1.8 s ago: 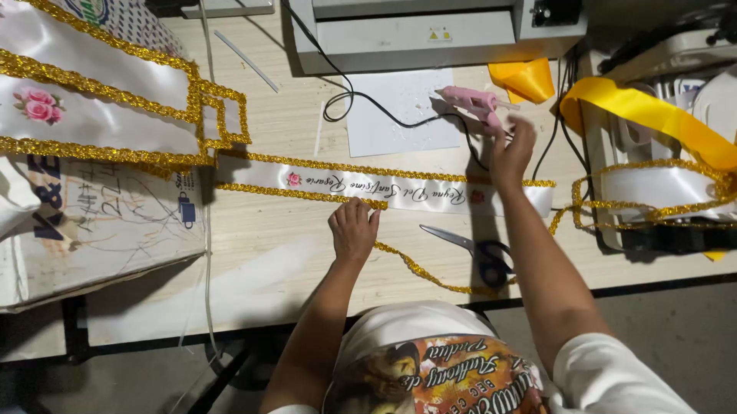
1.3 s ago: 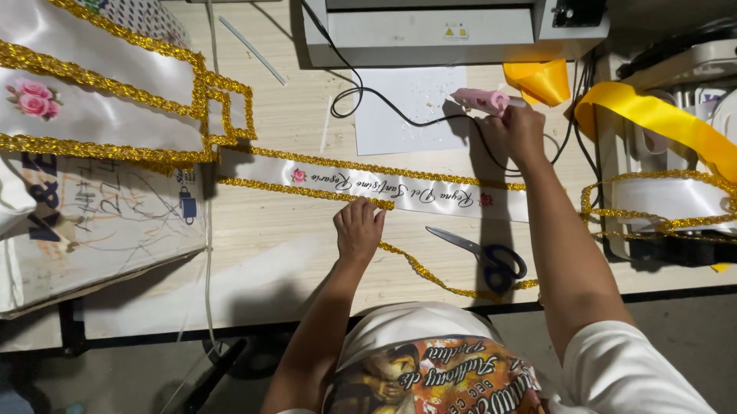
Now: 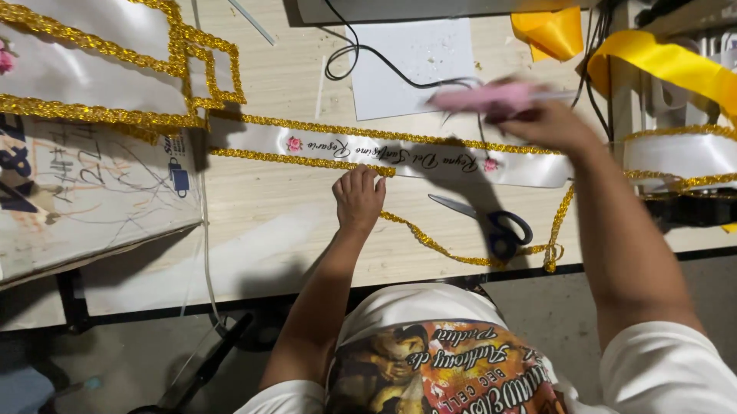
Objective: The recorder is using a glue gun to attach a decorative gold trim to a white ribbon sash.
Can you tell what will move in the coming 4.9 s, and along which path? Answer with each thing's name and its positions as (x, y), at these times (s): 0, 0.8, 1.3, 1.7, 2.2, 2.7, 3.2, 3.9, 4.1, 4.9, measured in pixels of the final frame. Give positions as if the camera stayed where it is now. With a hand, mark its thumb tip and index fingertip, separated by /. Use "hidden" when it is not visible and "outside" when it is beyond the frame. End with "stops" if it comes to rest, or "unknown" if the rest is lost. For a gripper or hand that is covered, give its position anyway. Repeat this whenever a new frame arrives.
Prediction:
pink hot glue gun: (489, 100) (423, 151) (421, 151) (426, 153) (441, 155) (456, 156) (470, 156) (484, 169) (500, 168) (483, 48)
right hand: (491, 128)/(486, 98) (428, 165)/(438, 158) (425, 165)/(434, 155) (431, 166)/(437, 158) (446, 166)/(455, 163) (461, 169)/(465, 160) (476, 170)/(478, 156) (486, 184)/(491, 174) (504, 177)/(511, 172) (477, 65)/(480, 59)

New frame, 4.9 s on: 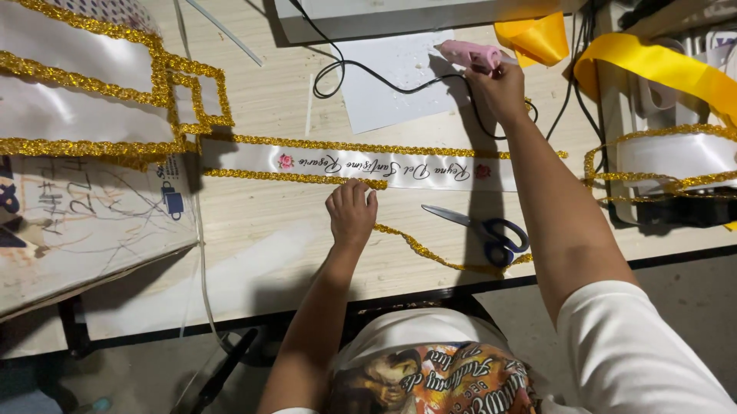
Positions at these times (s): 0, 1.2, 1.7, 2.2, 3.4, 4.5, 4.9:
strand of gold glitter trim: (451, 265) (392, 226) (394, 213) (423, 200) (442, 186) (442, 188) (461, 189)
left hand: (373, 193)/(364, 185) (378, 199)/(377, 192) (373, 192)/(377, 178) (374, 196)/(380, 180) (373, 196)/(380, 180) (385, 201)/(390, 183) (387, 202)/(391, 184)
right hand: (468, 72)/(471, 66) (385, 204)/(376, 204) (388, 195)/(389, 200) (427, 200)/(429, 200) (458, 183)/(460, 183) (461, 187)/(462, 178) (400, 207)/(401, 189)

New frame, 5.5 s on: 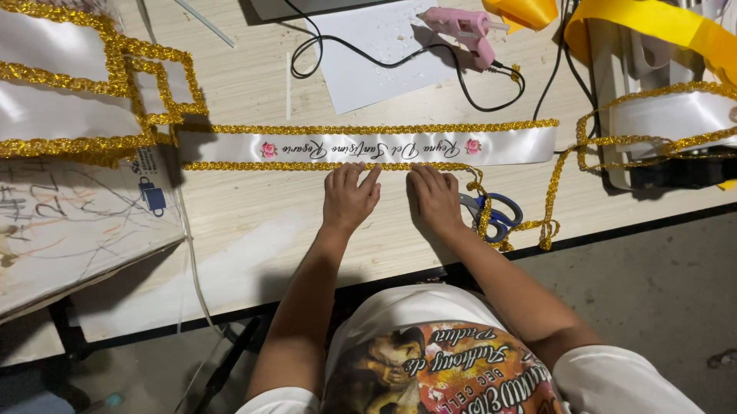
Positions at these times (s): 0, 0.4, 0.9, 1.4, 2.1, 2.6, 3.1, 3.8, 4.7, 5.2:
strand of gold glitter trim: (458, 167) (464, 168) (466, 168) (465, 170) (464, 169) (465, 171) (469, 169) (460, 171) (476, 168) (492, 168)
left hand: (377, 184)/(377, 165) (376, 184)/(377, 166) (375, 185)/(376, 167) (375, 184)/(376, 166) (375, 184)/(376, 167) (373, 185)/(375, 166) (379, 186)/(383, 168) (365, 183)/(366, 166) (350, 175)/(348, 165) (251, 159)/(225, 165)
right hand: (418, 190)/(412, 170) (427, 187)/(428, 172) (446, 189)/(442, 169) (411, 188)/(408, 175) (416, 190)/(410, 169) (426, 186)/(424, 171) (435, 185)/(431, 168) (426, 183)/(418, 171) (443, 185)/(436, 166) (462, 176)/(457, 166)

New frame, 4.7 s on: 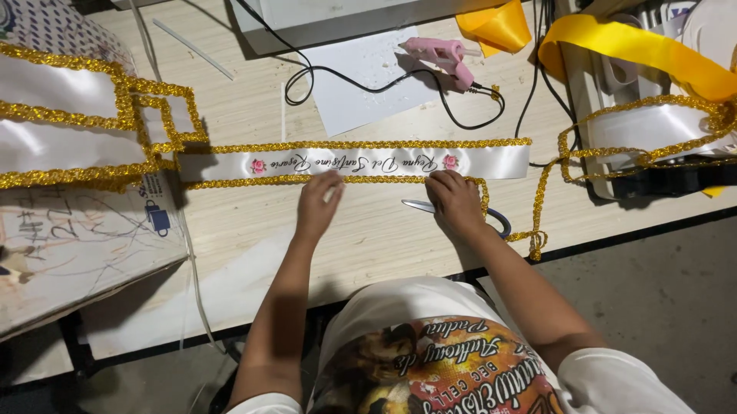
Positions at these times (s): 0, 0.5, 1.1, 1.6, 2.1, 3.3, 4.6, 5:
white ribbon sash with script lettering and roses: (355, 162) (371, 160) (377, 163) (356, 160) (355, 158) (348, 164) (335, 152) (342, 149)
strand of gold glitter trim: (466, 179) (481, 179) (475, 182) (457, 183) (454, 182) (438, 181) (439, 186) (423, 195)
left hand: (345, 188)/(343, 179) (252, 175)/(228, 182) (259, 172)/(236, 167) (225, 158)/(209, 164) (391, 208)/(387, 196) (379, 185)/(384, 177) (364, 159)/(362, 156) (392, 165)/(395, 160)
right hand: (435, 196)/(428, 178) (453, 188)/(447, 177) (501, 161)/(504, 154) (412, 197)/(408, 178) (414, 202)/(412, 177) (453, 186)/(456, 177) (473, 197)/(476, 186) (433, 241)/(429, 235)

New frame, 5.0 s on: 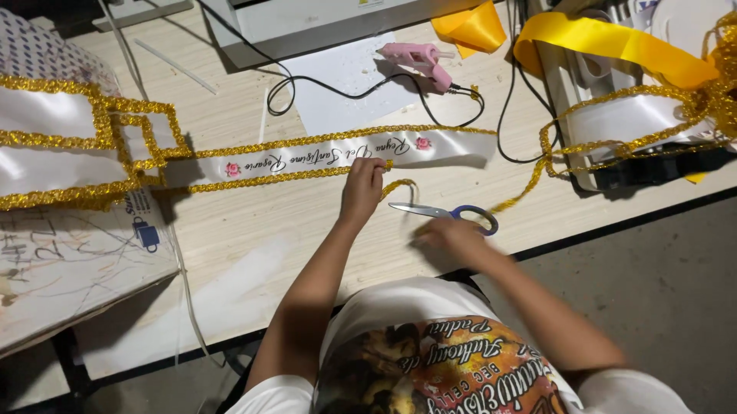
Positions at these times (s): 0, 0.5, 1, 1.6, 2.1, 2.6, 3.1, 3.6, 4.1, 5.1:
pink hot glue gun: (417, 59) (417, 59) (417, 59) (409, 57) (409, 49) outside (437, 141) (425, 145) (462, 89) (412, 139)
strand of gold glitter trim: (411, 195) (408, 239) (406, 240) (403, 238) (401, 237) (402, 237) (408, 238) (409, 235) (408, 234) (409, 229)
left hand: (379, 168)/(382, 163) (390, 186)/(388, 167) (392, 184)/(390, 165) (393, 184)/(390, 168) (389, 186)/(391, 166) (390, 185)/(391, 164) (391, 185)/(390, 167) (384, 181)/(384, 170) (388, 181)/(386, 173) (381, 176)/(377, 166)
right hand: (425, 240)/(420, 234) (405, 204)/(396, 199) (465, 78)/(459, 66) (431, 88)/(441, 59) (424, 63)/(431, 49) (494, 34)/(494, 21) (438, 149)/(442, 127) (434, 159)/(434, 152) (463, 103)/(461, 95) (420, 153)/(421, 147)

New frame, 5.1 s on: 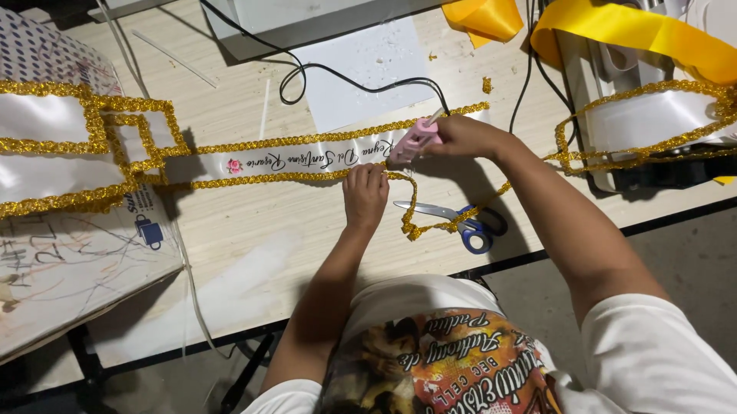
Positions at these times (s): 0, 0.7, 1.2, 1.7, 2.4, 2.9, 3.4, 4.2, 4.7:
pink hot glue gun: (416, 140) (405, 142) (417, 141) (436, 136) (452, 132) (478, 100) (423, 81) (429, 75) (429, 75)
right hand: (424, 154)/(425, 146) (417, 156)/(429, 147) (428, 152)/(440, 146) (447, 148)/(454, 139) (464, 146)/(469, 135) (484, 117)/(481, 106) (430, 97)/(428, 75) (393, 190)/(386, 178) (381, 200)/(383, 186)

